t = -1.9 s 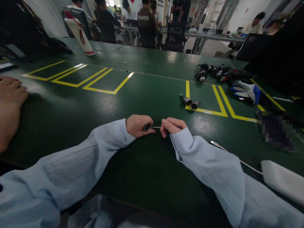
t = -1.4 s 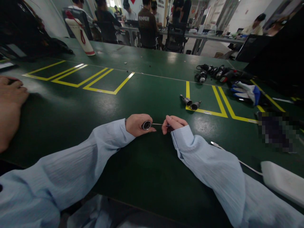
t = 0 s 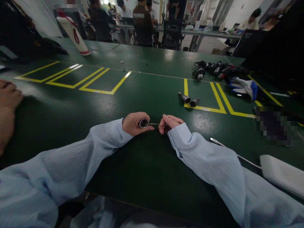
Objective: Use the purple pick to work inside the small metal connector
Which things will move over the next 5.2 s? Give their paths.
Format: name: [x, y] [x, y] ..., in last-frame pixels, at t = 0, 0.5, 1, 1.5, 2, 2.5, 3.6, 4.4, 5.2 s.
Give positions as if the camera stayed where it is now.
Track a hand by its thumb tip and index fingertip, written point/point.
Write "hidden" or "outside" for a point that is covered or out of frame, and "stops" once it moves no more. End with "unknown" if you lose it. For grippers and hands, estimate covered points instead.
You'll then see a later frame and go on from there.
small metal connector: [143, 124] [142, 121] [145, 127] [144, 125] [143, 125] [145, 126] hidden [140, 130] [138, 123]
purple-handled pick: [164, 125] [163, 124] [166, 132] [165, 127] [166, 126] [166, 130] [172, 120] [162, 126] [180, 138]
left hand: [154, 129]/[147, 125] [153, 126]/[146, 123] [152, 129]/[148, 128] [152, 128]/[147, 126] [153, 128]/[147, 126] [153, 131]/[148, 128] [158, 144]/[153, 142] [151, 139]/[143, 132] [147, 131]/[147, 123]
right hand: [163, 115]/[162, 126] [165, 114]/[162, 124] [158, 125]/[158, 136] [163, 118]/[163, 130] [166, 117]/[164, 128] [160, 122]/[160, 134] [177, 104]/[179, 120] [153, 125]/[152, 125] [171, 134]/[170, 142]

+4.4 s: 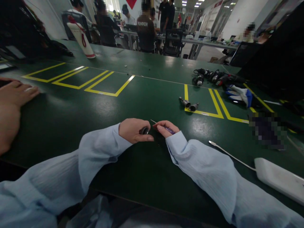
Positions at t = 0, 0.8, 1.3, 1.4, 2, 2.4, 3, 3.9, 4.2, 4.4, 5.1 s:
small metal connector: [144, 131] [143, 124] [150, 132] [150, 131] [149, 128] [153, 126] [155, 131] [152, 132] [149, 135] [148, 137] [153, 134]
purple-handled pick: [164, 127] [182, 139] [180, 142] [180, 143] [183, 138] [179, 141] [182, 147] [184, 154] [179, 145] [178, 145] [184, 143]
left hand: [154, 139]/[146, 133] [151, 132]/[151, 124] [154, 137]/[157, 128] [154, 137]/[157, 127] [154, 135]/[158, 124] [154, 134]/[158, 121] [157, 137]/[161, 126] [155, 133]/[158, 128] [152, 138]/[156, 137] [150, 141]/[157, 143] [155, 138]/[160, 128]
right hand: [156, 127]/[154, 127] [173, 135]/[172, 142] [170, 140]/[169, 148] [169, 141]/[168, 148] [172, 134]/[173, 142] [168, 140]/[169, 146] [170, 143]/[167, 141] [170, 149]/[166, 149] [170, 143]/[168, 146] [168, 144]/[166, 147] [176, 142]/[173, 143]

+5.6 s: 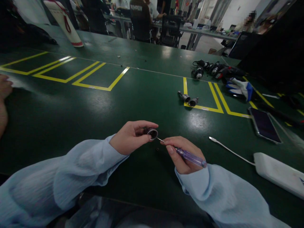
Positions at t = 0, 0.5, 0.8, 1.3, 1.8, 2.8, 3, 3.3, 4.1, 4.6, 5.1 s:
small metal connector: [152, 133] [150, 133] [151, 132] [151, 134] [151, 133] [149, 134] [149, 134] [147, 127] [149, 126] [152, 130] [151, 133]
purple-handled pick: [181, 152] [177, 154] [177, 153] [173, 153] [173, 152] [172, 160] [172, 158] [179, 141] [175, 138] [177, 144] [175, 151]
left hand: [154, 139]/[159, 127] [152, 139]/[159, 129] [152, 139]/[160, 129] [152, 140]/[160, 130] [153, 139]/[159, 130] [153, 133]/[158, 128] [152, 134]/[157, 129] [149, 131]/[154, 122] [151, 132]/[153, 120] [153, 135]/[156, 125] [151, 135]/[156, 131]
right hand: [168, 149]/[163, 146] [165, 149]/[160, 146] [165, 148]/[159, 146] [162, 148]/[157, 147] [163, 148]/[158, 147] [162, 151]/[156, 147] [163, 152]/[156, 148] [168, 138]/[166, 144] [169, 135]/[166, 140] [166, 140]/[162, 138] [163, 146]/[157, 144]

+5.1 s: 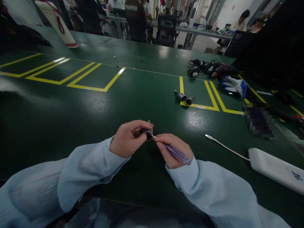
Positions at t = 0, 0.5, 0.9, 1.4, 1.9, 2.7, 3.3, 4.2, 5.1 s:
small metal connector: [148, 133] [148, 132] [137, 105] [133, 95] [135, 94] [143, 99] [141, 102] [141, 105] [152, 127]
purple-handled pick: [171, 149] [169, 149] [173, 123] [163, 99] [157, 100] [158, 101] [159, 103] [158, 104] [180, 137]
left hand: [148, 134]/[153, 130] [148, 132]/[153, 129] [137, 106]/[140, 99] [133, 95]/[136, 90] [140, 99]/[139, 89] [148, 104]/[145, 97] [147, 106]/[144, 102] [145, 108]/[144, 102] [154, 135]/[161, 123]
right hand: [160, 144]/[154, 143] [159, 144]/[153, 143] [163, 119]/[164, 121] [156, 97]/[156, 98] [155, 96]/[151, 99] [155, 98]/[154, 99] [154, 99]/[153, 102] [157, 102]/[155, 103] [175, 133]/[170, 136]

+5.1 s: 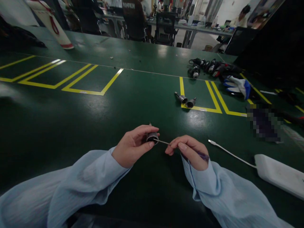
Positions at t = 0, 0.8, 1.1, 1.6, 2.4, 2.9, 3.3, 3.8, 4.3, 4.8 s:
purple-handled pick: [183, 148] [177, 153] [178, 156] [176, 154] [173, 159] [173, 163] [168, 170] [173, 167] stops
left hand: [154, 145]/[162, 132] [154, 146]/[161, 134] [152, 145]/[160, 134] [150, 147]/[161, 137] [151, 143]/[153, 137] [149, 144]/[153, 138] [149, 145]/[153, 140] [149, 143]/[152, 138] stops
right hand: [178, 144]/[172, 147] [170, 151]/[163, 154] [169, 152]/[161, 156] [166, 149]/[161, 153] [164, 157]/[156, 157] [164, 160]/[156, 160] [163, 167]/[158, 167] [169, 168]/[162, 172] [165, 165]/[162, 172] [167, 163]/[163, 170]

